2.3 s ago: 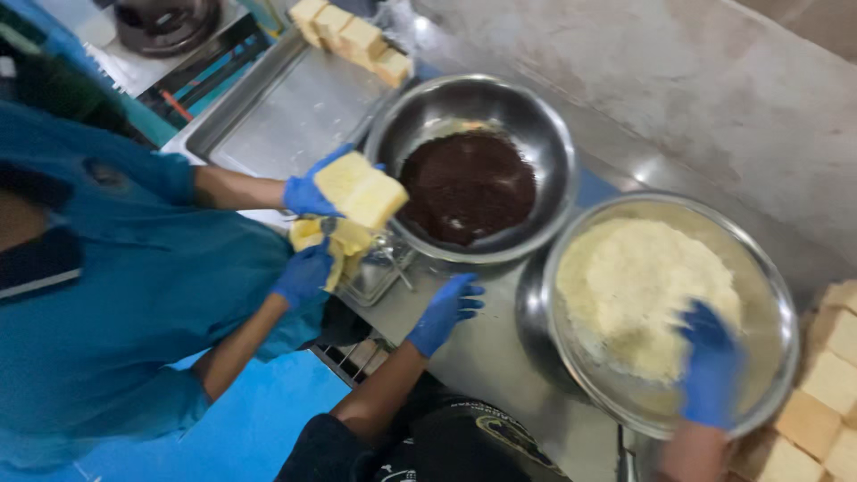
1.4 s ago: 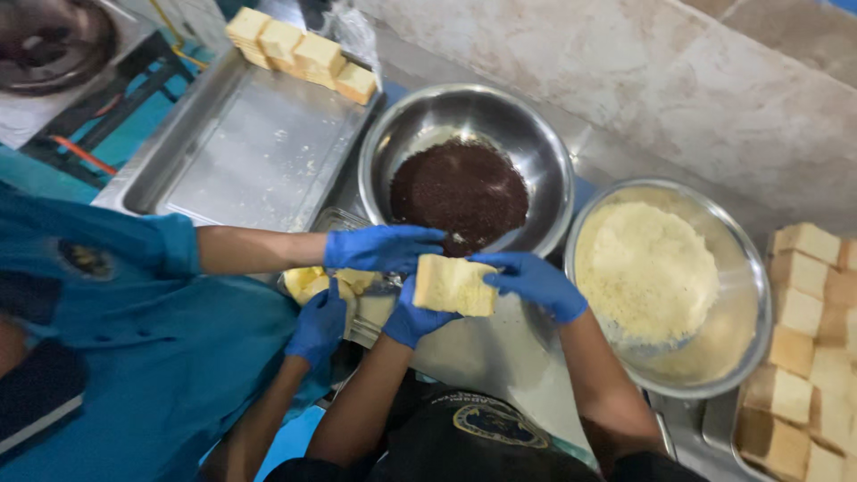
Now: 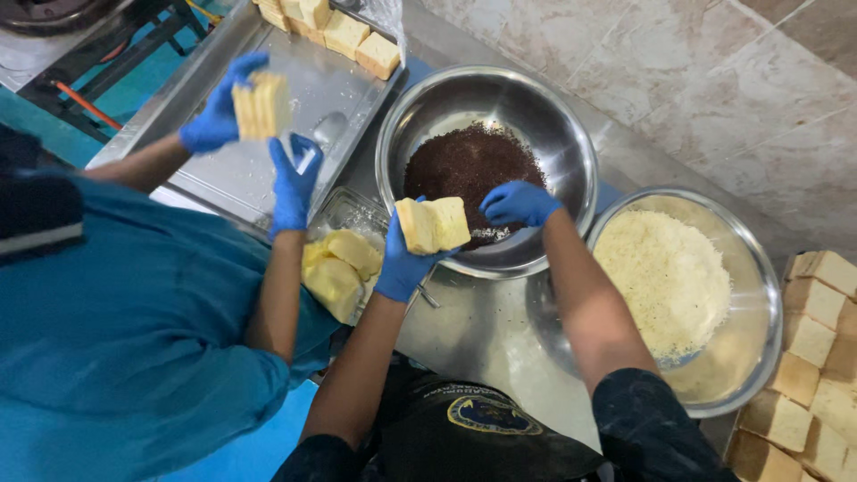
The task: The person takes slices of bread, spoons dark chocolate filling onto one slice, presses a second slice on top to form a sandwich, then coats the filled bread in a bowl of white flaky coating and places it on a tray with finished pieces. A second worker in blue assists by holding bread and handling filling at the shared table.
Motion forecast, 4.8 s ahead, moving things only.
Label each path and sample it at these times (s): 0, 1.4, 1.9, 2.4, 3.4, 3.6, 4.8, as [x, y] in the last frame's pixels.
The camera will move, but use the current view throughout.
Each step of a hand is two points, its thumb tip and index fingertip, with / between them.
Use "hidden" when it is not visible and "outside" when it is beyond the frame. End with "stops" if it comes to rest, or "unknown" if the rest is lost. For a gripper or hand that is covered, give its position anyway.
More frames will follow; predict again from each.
split thick bread slice: [433, 225] [461, 200] [457, 198] [460, 198] [463, 207] [508, 233] [601, 296]
left hand: [396, 206]/[425, 193] [427, 174]/[463, 170] [425, 173]/[464, 167] [426, 172]/[465, 167] [482, 220]/[463, 186] [509, 228]/[514, 209] [619, 310]/[610, 272]
right hand: [481, 215]/[475, 212] [483, 194]/[470, 187] [479, 195]/[467, 190] [484, 185]/[472, 178] [659, 284]/[663, 275] [638, 340]/[637, 326] [605, 351]/[597, 327]

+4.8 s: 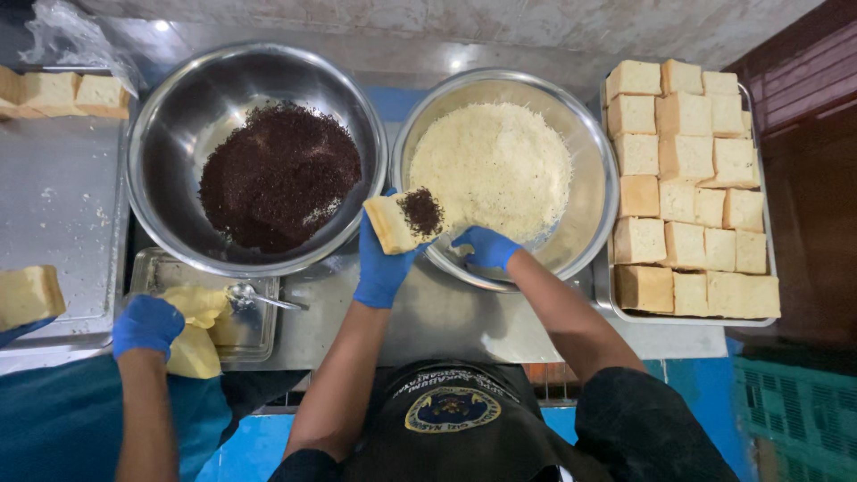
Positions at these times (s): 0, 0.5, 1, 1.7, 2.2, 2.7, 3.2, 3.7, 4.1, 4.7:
split thick bread slice: [406, 220] [446, 205] [473, 198] [470, 197] [462, 195] [463, 195] [471, 196] [467, 196] [471, 212] [490, 222]
small metal cheese spoon: hidden hidden [490, 174] [483, 176] [482, 188] [492, 192] [490, 175] [495, 194] hidden hidden
left hand: [408, 227]/[391, 195] [436, 198]/[439, 173] [440, 170]/[472, 167] [438, 172]/[465, 166] [432, 171]/[461, 167] [433, 172]/[467, 166] [453, 181]/[465, 168] [438, 174]/[469, 168] [464, 208]/[465, 183] [493, 209]/[479, 189]
right hand: [462, 259]/[446, 242] [493, 217]/[483, 208] [492, 181]/[480, 173] [486, 181]/[479, 174] [482, 197]/[474, 187] [494, 203]/[484, 194] [495, 175]/[491, 165] [501, 205]/[496, 195] [513, 210]/[505, 197] [520, 225]/[509, 211]

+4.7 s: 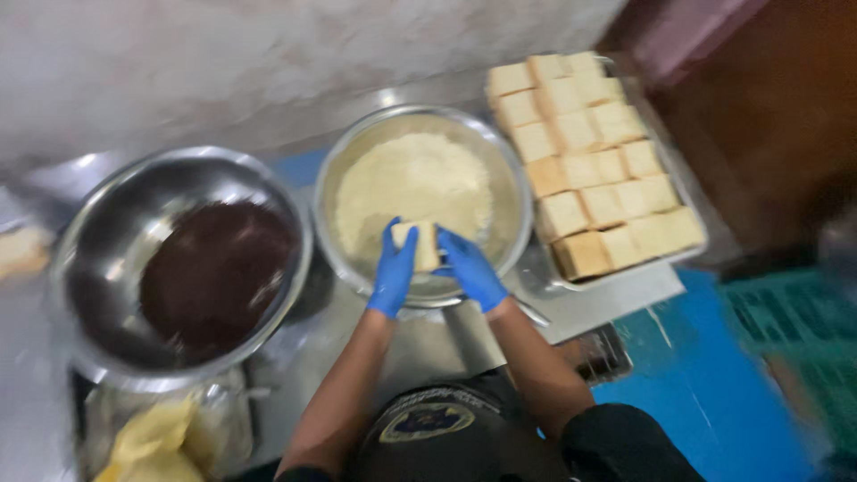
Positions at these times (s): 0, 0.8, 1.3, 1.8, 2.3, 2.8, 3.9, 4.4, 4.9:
split thick bread slice: [418, 245] [620, 169] [589, 167] [588, 169] hidden hidden hidden hidden hidden
split thick bread slice: outside outside outside outside outside outside [177, 385] [140, 407] [123, 363]
left hand: [414, 233]/[399, 218] [470, 223]/[462, 212] [478, 215]/[468, 205] [469, 221]/[462, 211] [346, 278]/[350, 263] [153, 428]/[166, 400] [229, 381]/[185, 359] [129, 422]/[136, 394] [83, 387]/[106, 347]
right hand: [443, 238]/[433, 229] [635, 166]/[633, 158] [606, 159]/[602, 156] [604, 167]/[606, 161] [536, 190]/[539, 182] [198, 347]/[190, 336] [222, 280]/[222, 265] [200, 333]/[199, 315] [207, 344]/[194, 347]

